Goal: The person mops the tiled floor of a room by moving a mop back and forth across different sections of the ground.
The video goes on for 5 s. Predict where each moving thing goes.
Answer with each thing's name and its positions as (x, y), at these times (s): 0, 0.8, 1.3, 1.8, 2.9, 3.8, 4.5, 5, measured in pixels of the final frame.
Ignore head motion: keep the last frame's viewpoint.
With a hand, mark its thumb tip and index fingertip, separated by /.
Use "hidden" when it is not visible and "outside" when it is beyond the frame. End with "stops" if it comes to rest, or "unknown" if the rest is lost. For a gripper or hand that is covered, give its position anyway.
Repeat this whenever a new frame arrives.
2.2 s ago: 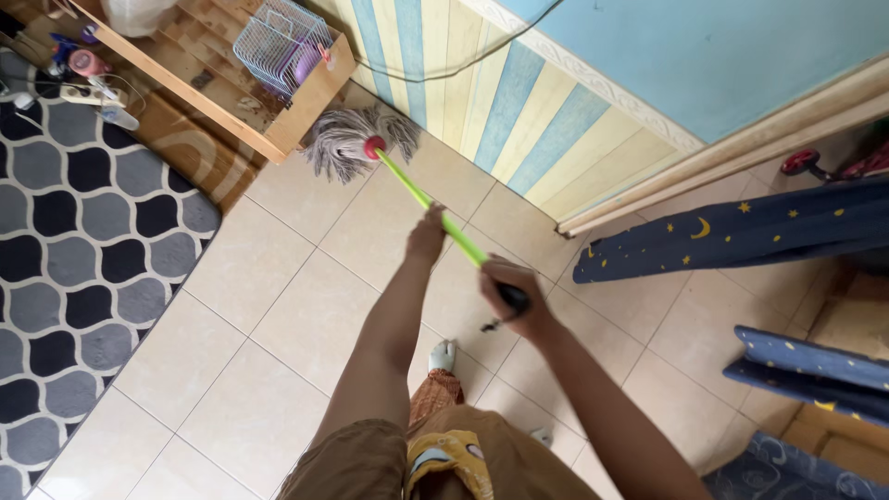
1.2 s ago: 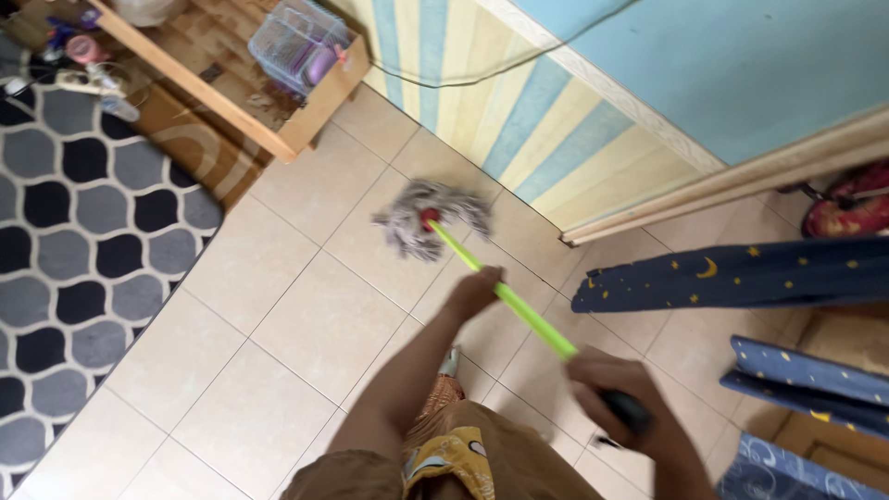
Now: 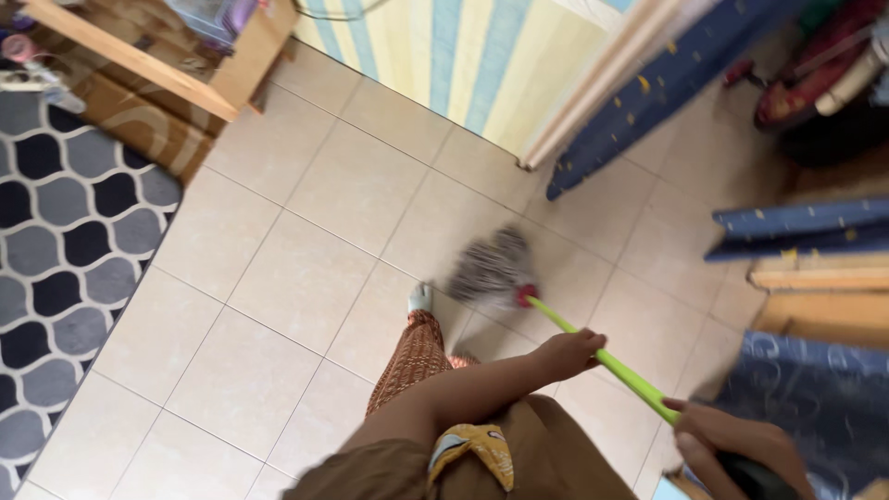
string mop with green handle: (526, 296) (378, 280) (182, 208) (145, 188) (167, 255) (263, 343) (333, 404) (287, 385)
left hand: (598, 362)/(597, 349) (464, 341)/(465, 317) (300, 242)/(295, 227) (271, 233)/(270, 218) (308, 307)/(305, 294) (401, 371)/(393, 364) (408, 445)/(415, 431) (362, 417)/(361, 422)
right hand: (680, 430)/(673, 431) (521, 444)/(532, 449) (250, 265)/(274, 274) (247, 284)/(253, 286) (247, 377)/(266, 381) outside outside outside

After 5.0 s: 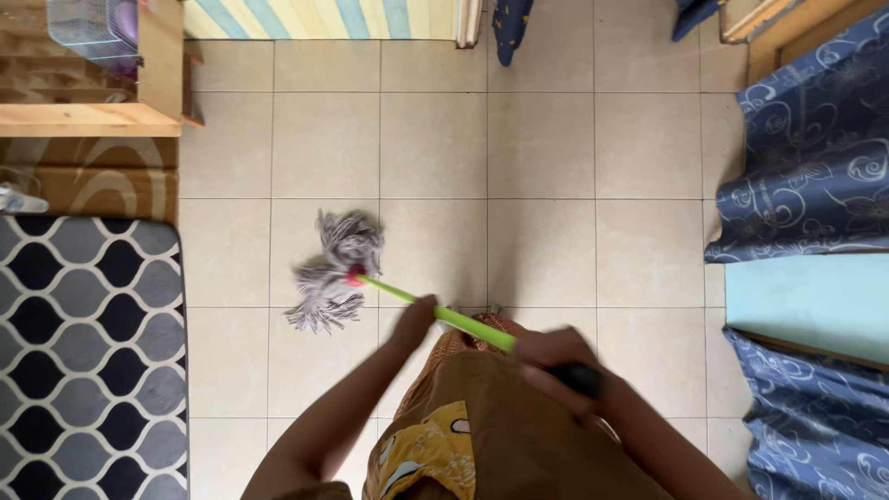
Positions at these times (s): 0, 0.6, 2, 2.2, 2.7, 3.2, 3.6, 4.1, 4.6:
string mop with green handle: (357, 276) (609, 259) (790, 182) (861, 204) (787, 216) (600, 276) (764, 288) (790, 297) (590, 325)
left hand: (437, 305)/(439, 311) (583, 322)/(590, 319) (750, 275)/(757, 271) (787, 279)/(791, 279) (733, 313)/(729, 308) (616, 351)/(618, 339) (734, 362)/(734, 361) (740, 387)/(748, 379) (619, 385)/(617, 372)
right hand: (530, 374)/(531, 373) (529, 413)/(532, 395) outside outside outside (888, 441)/(877, 429) outside (802, 475)/(830, 481) outside

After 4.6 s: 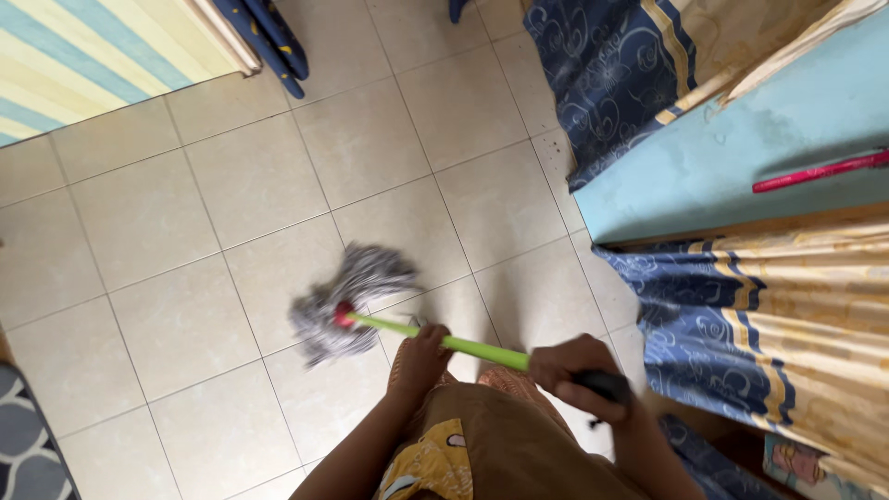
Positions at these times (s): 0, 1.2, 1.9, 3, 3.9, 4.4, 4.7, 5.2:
string mop with green handle: (346, 315) (612, 317) (501, 472) (447, 482) (439, 467) (461, 418) (334, 449) outside
left hand: (452, 349)/(447, 338) (656, 361)/(652, 354) (580, 454)/(575, 455) (560, 472)/(548, 462) (548, 394)/(547, 390) (564, 364)/(554, 362) (452, 364)/(449, 364) (262, 416)/(262, 413)
right hand: (563, 395)/(574, 394) outside outside outside outside outside outside outside

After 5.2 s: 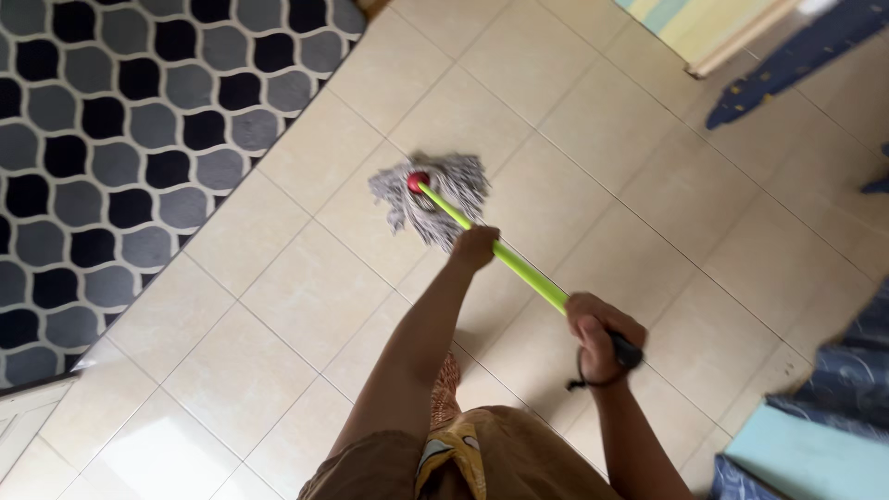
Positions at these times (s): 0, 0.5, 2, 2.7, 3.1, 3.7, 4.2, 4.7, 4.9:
string mop with green handle: (418, 183) (310, 91) (266, 158) (488, 417) (427, 388) (191, 226) (249, 282) (216, 296) (145, 265)
left hand: (492, 244)/(492, 242) (393, 180)/(392, 149) (358, 219)/(354, 197) (565, 473)/(570, 463) (508, 450)/(514, 441) (288, 278)/(287, 255) (363, 348)/(369, 342) (330, 370)/(334, 357) (279, 313)/(278, 302)
right hand: (588, 318)/(592, 335) (403, 181)/(402, 184) (384, 252)/(381, 251) outside outside (247, 379)/(257, 380) outside outside (233, 435)/(243, 434)

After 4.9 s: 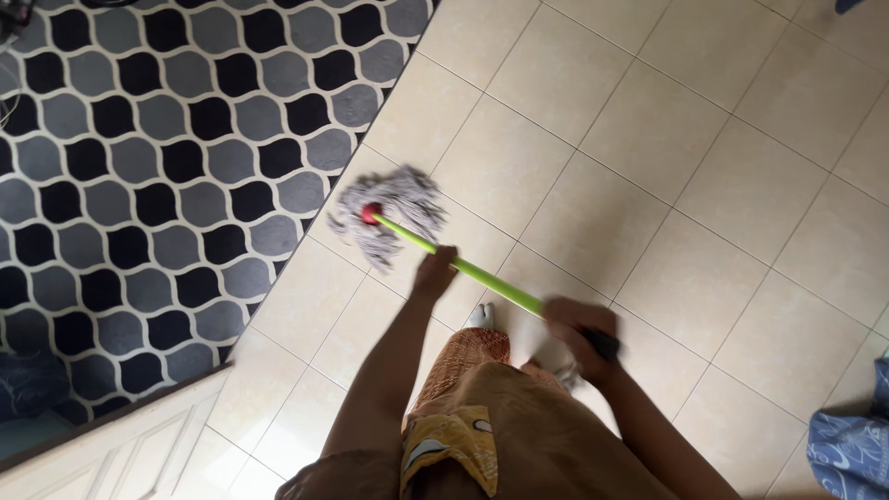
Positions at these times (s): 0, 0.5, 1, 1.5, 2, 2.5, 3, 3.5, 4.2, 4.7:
string mop with green handle: (372, 214) (373, 256) (547, 410) (497, 370) (688, 458) (799, 464) (556, 315) (711, 366) outside outside
left hand: (459, 260)/(457, 250) (438, 297)/(442, 284) (615, 460)/(613, 451) (517, 397)/(517, 390) (639, 498)/(646, 491) (697, 487)/(698, 486) (539, 346)/(536, 343) (651, 390)/(659, 391) outside outside
right hand: (562, 330)/(561, 332) (534, 419)/(531, 422) outside outside outside outside outside outside outside outside

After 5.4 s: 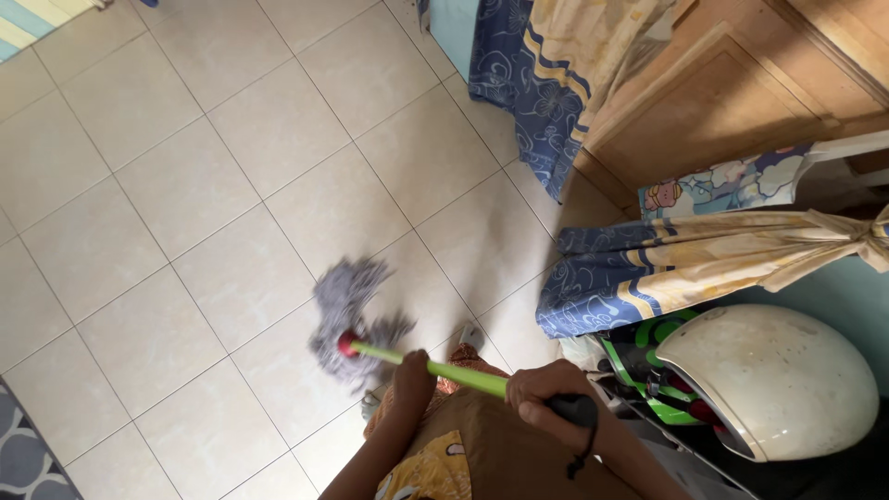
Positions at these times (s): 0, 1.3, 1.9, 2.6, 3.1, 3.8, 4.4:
string mop with green handle: (349, 344) (464, 374) (342, 474) (502, 469) outside outside outside
left hand: (433, 364)/(430, 364) (485, 411)/(488, 405) (412, 480)/(422, 476) (542, 493)/(541, 490) outside outside outside
right hand: (524, 409)/(533, 413) outside outside outside outside outside outside

